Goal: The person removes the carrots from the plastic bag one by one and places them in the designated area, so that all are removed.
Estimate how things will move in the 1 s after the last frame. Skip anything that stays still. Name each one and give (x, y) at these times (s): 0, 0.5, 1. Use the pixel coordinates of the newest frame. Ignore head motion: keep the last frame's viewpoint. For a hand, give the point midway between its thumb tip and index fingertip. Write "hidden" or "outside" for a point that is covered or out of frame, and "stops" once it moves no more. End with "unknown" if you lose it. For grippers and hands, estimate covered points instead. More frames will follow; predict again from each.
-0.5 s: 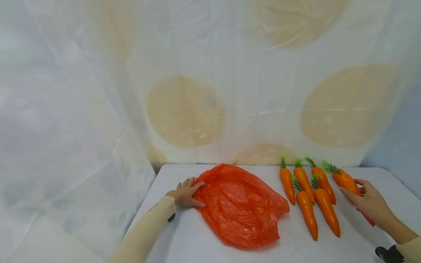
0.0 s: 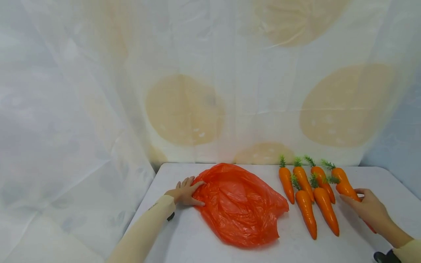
orange carrot with green top: (354, 202) (354, 210) (352, 213)
right hand: (351, 195) (351, 205) (350, 209)

